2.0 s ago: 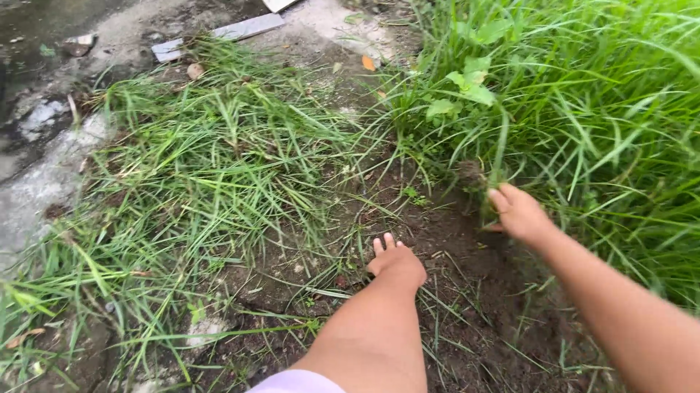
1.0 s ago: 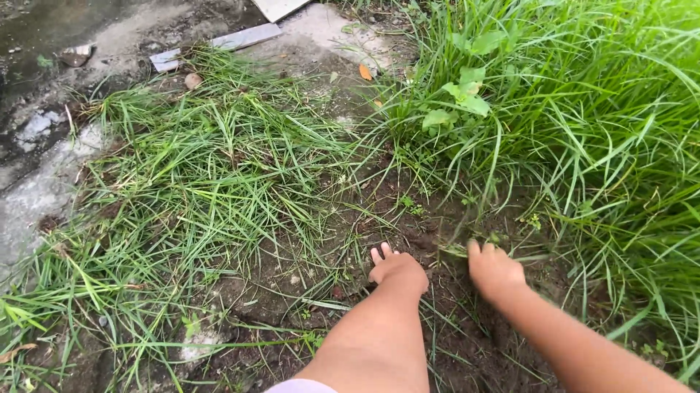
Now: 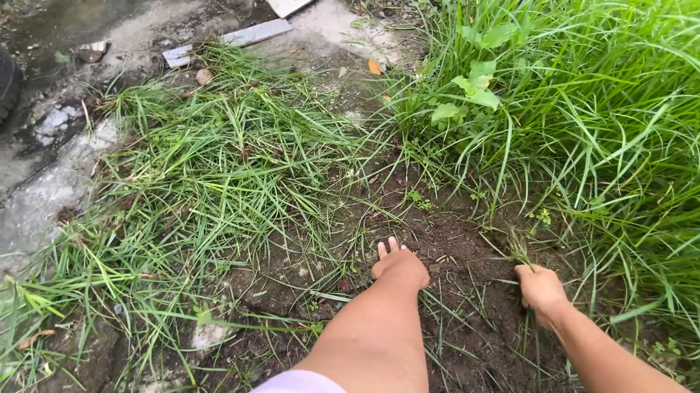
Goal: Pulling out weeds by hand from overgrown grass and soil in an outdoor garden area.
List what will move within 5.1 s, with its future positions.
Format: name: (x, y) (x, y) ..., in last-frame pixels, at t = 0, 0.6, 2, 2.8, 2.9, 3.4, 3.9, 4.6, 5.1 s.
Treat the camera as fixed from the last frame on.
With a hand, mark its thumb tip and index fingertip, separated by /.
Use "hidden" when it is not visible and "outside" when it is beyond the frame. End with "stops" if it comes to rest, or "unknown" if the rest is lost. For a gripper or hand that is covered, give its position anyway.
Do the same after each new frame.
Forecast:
grass tuft with muddy roots: (521, 255) (533, 260) (505, 253) (548, 240) (571, 226) (385, 102) hidden hidden hidden
small handful of weed sprigs: hidden hidden hidden hidden hidden hidden hidden (479, 185) (441, 210)
left hand: (415, 274)/(400, 245) (412, 270)/(399, 242) (418, 275)/(400, 246) (428, 276)/(409, 238) (427, 276)/(410, 238) (422, 275)/(407, 241) (418, 276)/(404, 244) (416, 256)/(410, 251) (417, 256)/(409, 246)
right hand: (516, 268)/(513, 279) (526, 267)/(520, 275) (522, 265)/(522, 262) (559, 246)/(550, 260) (579, 226)/(567, 233) (424, 96)/(422, 98) (408, 221)/(390, 204) (487, 181)/(486, 177) (437, 232)/(444, 233)

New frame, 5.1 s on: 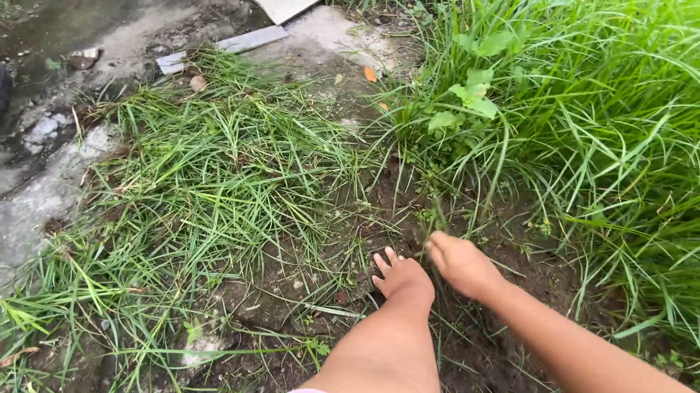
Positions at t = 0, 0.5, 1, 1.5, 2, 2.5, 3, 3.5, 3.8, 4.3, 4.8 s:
broad-leaved weed with grass: (465, 103) (465, 103) (465, 103) (465, 103) (465, 103) (465, 103) (465, 103) (465, 103) (465, 103) (465, 103) (496, 133)
small handful of weed sprigs: (435, 222) (472, 205) (480, 221) (481, 211) (445, 243) (479, 214) (512, 218) (397, 184) hidden hidden hidden
left hand: (413, 269)/(405, 258) (413, 286)/(397, 256) (413, 285)/(399, 258) (412, 278)/(399, 258) (412, 278)/(398, 257) (415, 282)/(396, 253) (412, 280)/(397, 255) (410, 284)/(394, 251) (407, 279)/(391, 249) (406, 274)/(395, 250) (401, 270)/(394, 251)
right hand: (433, 244)/(439, 245) (471, 216)/(483, 201) (489, 227)/(493, 228) (487, 205)/(493, 216) (451, 244)/(458, 242) (494, 216)/(494, 217) (521, 214)/(525, 217) (408, 193)/(414, 192) (419, 170)/(412, 160) (399, 187)/(403, 187) (457, 164)/(458, 165)

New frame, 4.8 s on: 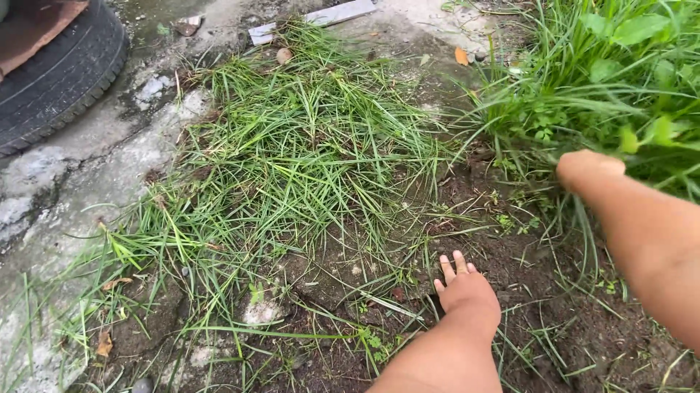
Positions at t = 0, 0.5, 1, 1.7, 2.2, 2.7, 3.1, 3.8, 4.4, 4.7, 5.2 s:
broad-leaved weed with grass: (640, 136) (582, 219) outside (404, 121) (539, 156) stops
thin rooted grass stalks: hidden hidden hidden hidden hidden hidden (658, 275) outside outside outside outside
left hand: (477, 285)/(470, 260) (470, 279)/(466, 257) (485, 306)/(463, 260) (456, 287)/(450, 276) (470, 324)/(454, 261) (457, 315)/(452, 263) (459, 303)/(447, 260) (439, 296)/(443, 257) (450, 307)/(448, 259) (472, 317)/(475, 260) (471, 327)/(469, 271)
right hand: (568, 168)/(569, 169) (522, 214)/(525, 219) (685, 276)/(680, 291) (673, 139)/(691, 85) (568, 335)/(595, 304) (601, 278)/(624, 278) (671, 283)/(671, 286) outside outside outside outside

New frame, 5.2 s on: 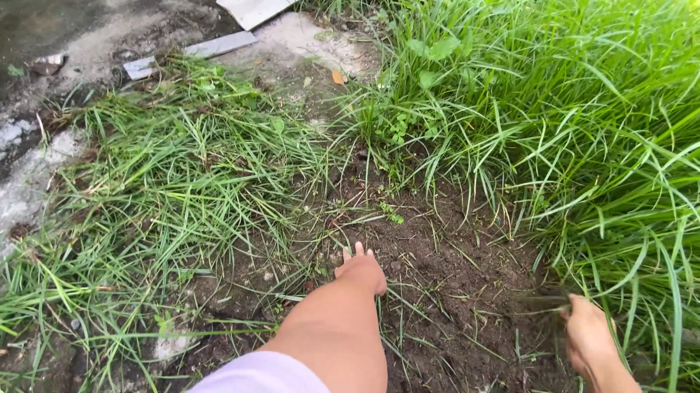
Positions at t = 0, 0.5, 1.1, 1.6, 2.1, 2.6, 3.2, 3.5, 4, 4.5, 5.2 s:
thin rooted grass stalks: (549, 303) (253, 69) hidden hidden hidden hidden hidden hidden hidden hidden hidden
small grass tuft: hidden hidden (545, 252) (445, 248) hidden hidden hidden hidden hidden hidden hidden
clump of long grass blades: hidden hidden hidden hidden hidden (571, 270) (458, 287) (319, 82) hidden hidden hidden
left hand: (375, 292)/(369, 251) (376, 288)/(372, 251) (381, 292)/(370, 251) (384, 291)/(371, 249) (378, 284)/(372, 251) (384, 289)/(369, 262) (399, 296)/(377, 258) (395, 293)/(376, 252) (396, 290)/(371, 247) stops
right hand: (573, 295)/(560, 303) (371, 117)/(379, 108) (558, 277)/(560, 276) (450, 241)/(455, 253) (480, 217)/(489, 216) (561, 281)/(575, 292) (458, 200)/(461, 217) (345, 38)/(362, 48) (502, 297)/(546, 273) (447, 237)/(448, 213) (398, 200)/(383, 181)

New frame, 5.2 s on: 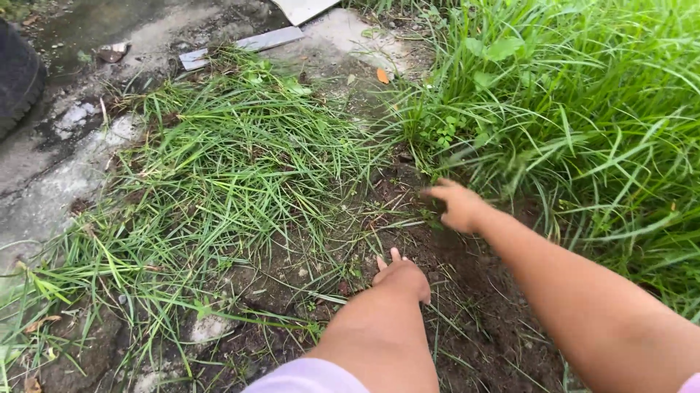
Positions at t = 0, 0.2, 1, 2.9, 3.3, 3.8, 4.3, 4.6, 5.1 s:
left hand: (430, 303)/(406, 258) (430, 303)/(408, 264) (422, 295)/(412, 269) (455, 265)/(451, 234) (419, 297)/(435, 251) (417, 266)/(439, 223) (409, 296)/(429, 244) (418, 300)/(437, 244) (464, 235)/(467, 210)
right hand: (446, 210)/(431, 187) (439, 236)/(416, 221) (543, 186)/(551, 185) (558, 370)/(614, 391) (568, 341)/(605, 364) (568, 363)/(598, 367) outside/(584, 361) outside/(599, 356) outside/(629, 352)

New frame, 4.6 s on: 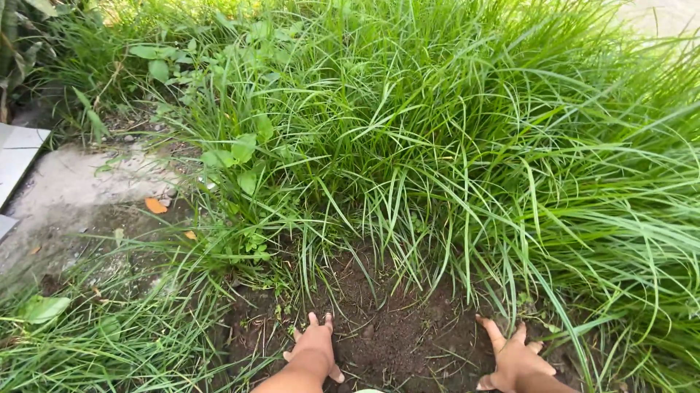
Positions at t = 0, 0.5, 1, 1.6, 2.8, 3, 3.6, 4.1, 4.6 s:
left hand: (341, 384)/(328, 312) (343, 294)/(333, 268) (336, 245)/(331, 225) (345, 293)/(336, 229) (353, 292)/(338, 229) (366, 288)/(354, 229) (449, 298)/(455, 232) (354, 309)/(342, 245) (336, 296)/(332, 233)
right hand: (479, 389)/(479, 318) (495, 371)/(491, 301) (498, 368)/(489, 301) (509, 379)/(505, 306) (401, 189)/(391, 156) (416, 197)/(406, 164) (590, 229)/(597, 184) (440, 191)/(427, 156) (405, 170)/(403, 134)

